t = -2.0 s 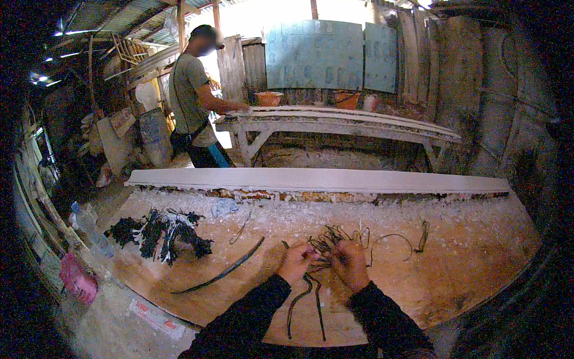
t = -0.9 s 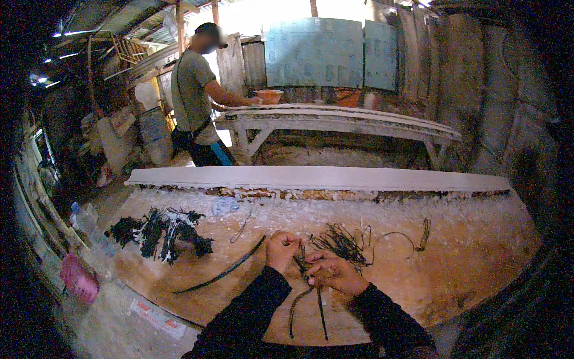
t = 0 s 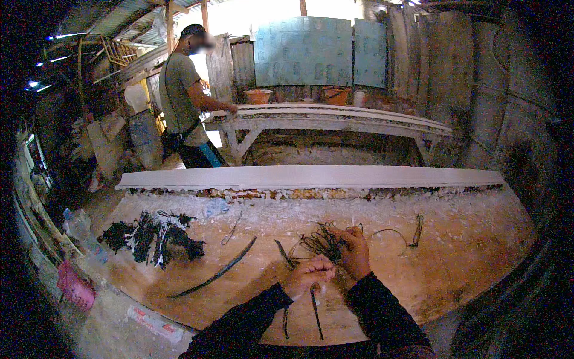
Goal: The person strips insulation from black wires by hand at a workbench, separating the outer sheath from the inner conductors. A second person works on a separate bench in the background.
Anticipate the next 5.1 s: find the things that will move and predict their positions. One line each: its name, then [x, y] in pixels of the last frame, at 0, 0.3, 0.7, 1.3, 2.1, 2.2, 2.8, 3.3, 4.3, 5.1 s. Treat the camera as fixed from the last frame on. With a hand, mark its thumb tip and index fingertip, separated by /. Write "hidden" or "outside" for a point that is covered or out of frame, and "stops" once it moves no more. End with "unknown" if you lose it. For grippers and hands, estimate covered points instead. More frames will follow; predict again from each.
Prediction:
black insulated wire piece: [313, 297] [313, 297] [313, 297] [313, 297] [316, 292] [321, 287] [343, 266] [295, 231] [332, 203] [319, 209]
left hand: [330, 274]/[332, 273] [306, 248]/[306, 247] [283, 233]/[281, 233] [284, 248]/[291, 242] [287, 255]/[293, 252] [287, 254]/[293, 251] [290, 239]/[295, 239] [256, 220]/[257, 225] [303, 247]/[304, 243] [311, 249]/[312, 248]
right hand: [334, 242]/[335, 236] [338, 240]/[340, 235] [311, 264]/[313, 257] [338, 247]/[343, 242] [314, 273]/[309, 263] [319, 266]/[316, 256] [331, 241]/[339, 237] [357, 223]/[358, 237] [340, 236]/[340, 233] [321, 256]/[323, 251]

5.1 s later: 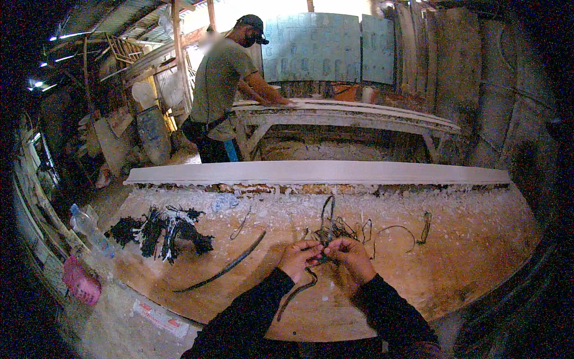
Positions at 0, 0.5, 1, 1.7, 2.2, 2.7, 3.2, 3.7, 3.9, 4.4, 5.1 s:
black insulated wire piece: [329, 206] [318, 214] [315, 224] [312, 226] [299, 222] [293, 220] [296, 216] [318, 205] [324, 206] [334, 208] [344, 218]

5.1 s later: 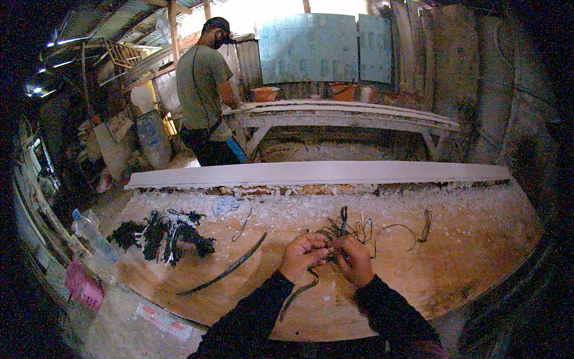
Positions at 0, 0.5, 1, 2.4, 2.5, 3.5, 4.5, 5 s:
black insulated wire piece: [343, 218] [329, 245] [326, 249] [328, 249] [327, 250] [324, 249] [332, 251] [328, 247]

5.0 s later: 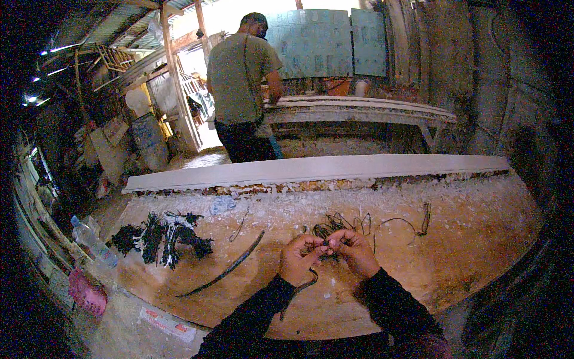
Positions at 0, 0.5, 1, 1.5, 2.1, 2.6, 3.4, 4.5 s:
black insulated wire piece: [326, 244] [323, 244] [325, 247] [321, 246] [323, 239] [325, 238] [314, 233] [304, 236]
left hand: [323, 248]/[321, 242] [322, 247]/[321, 240] [322, 249]/[324, 242] [317, 245]/[317, 243] [317, 246]/[316, 234] [319, 246]/[320, 244] [305, 236]/[300, 239] [292, 230]/[287, 233]
right hand: [332, 243]/[330, 241] [328, 247]/[327, 246] [329, 248]/[329, 244] [326, 248]/[330, 244] [338, 240]/[341, 236] [339, 236]/[336, 224] [343, 234]/[339, 230] [328, 252]/[327, 247]

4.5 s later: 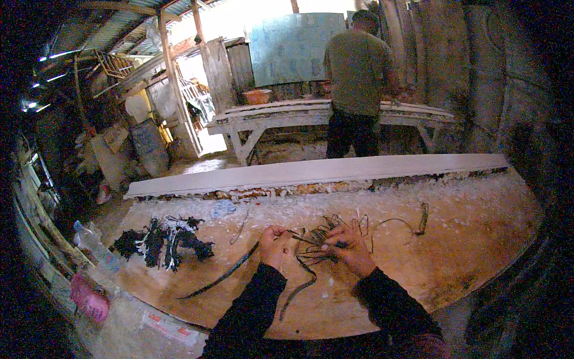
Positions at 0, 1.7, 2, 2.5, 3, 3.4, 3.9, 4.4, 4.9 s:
black insulated wire piece: [302, 238] [297, 254] [302, 254] hidden hidden hidden hidden hidden hidden
left hand: [290, 232]/[286, 235] [290, 237]/[288, 236] [296, 243]/[297, 240] [333, 275]/[334, 272] [292, 233]/[289, 233] [294, 240]/[294, 238] [335, 274]/[337, 272] [293, 235]/[289, 237] [303, 242]/[300, 241]
right hand: [325, 253]/[325, 248] [313, 278]/[311, 274] [313, 277]/[315, 273] [343, 237]/[346, 234] [326, 256]/[326, 251] [314, 273]/[314, 269] [344, 234]/[348, 232] [316, 267]/[313, 262] [318, 260]/[320, 259]

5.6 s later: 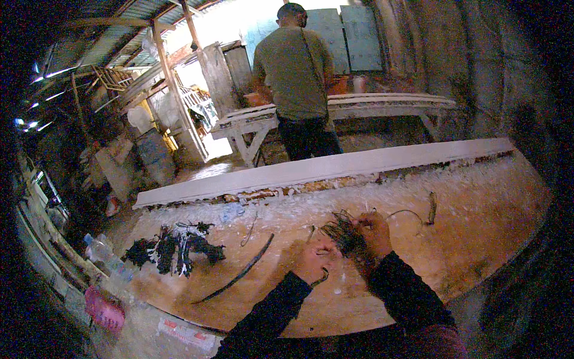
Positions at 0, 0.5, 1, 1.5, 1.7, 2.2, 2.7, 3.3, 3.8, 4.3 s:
wavy black insulated wire piece: [325, 276] [325, 276] [325, 276] [325, 276] [325, 276] [325, 276] [319, 281] outside outside outside
left hand: [335, 254]/[334, 252] [302, 232]/[297, 232] [341, 258]/[341, 255] [335, 255]/[336, 249] [306, 236]/[305, 235] [297, 229]/[294, 230] [314, 286]/[314, 277] [339, 346]/[344, 337] outside outside
right hand: [353, 227]/[354, 226] [339, 245]/[335, 246] [350, 234]/[352, 234] [355, 231]/[356, 227] [349, 237]/[348, 233] [327, 260]/[327, 255] [363, 241]/[367, 237] [359, 353]/[356, 342] outside outside

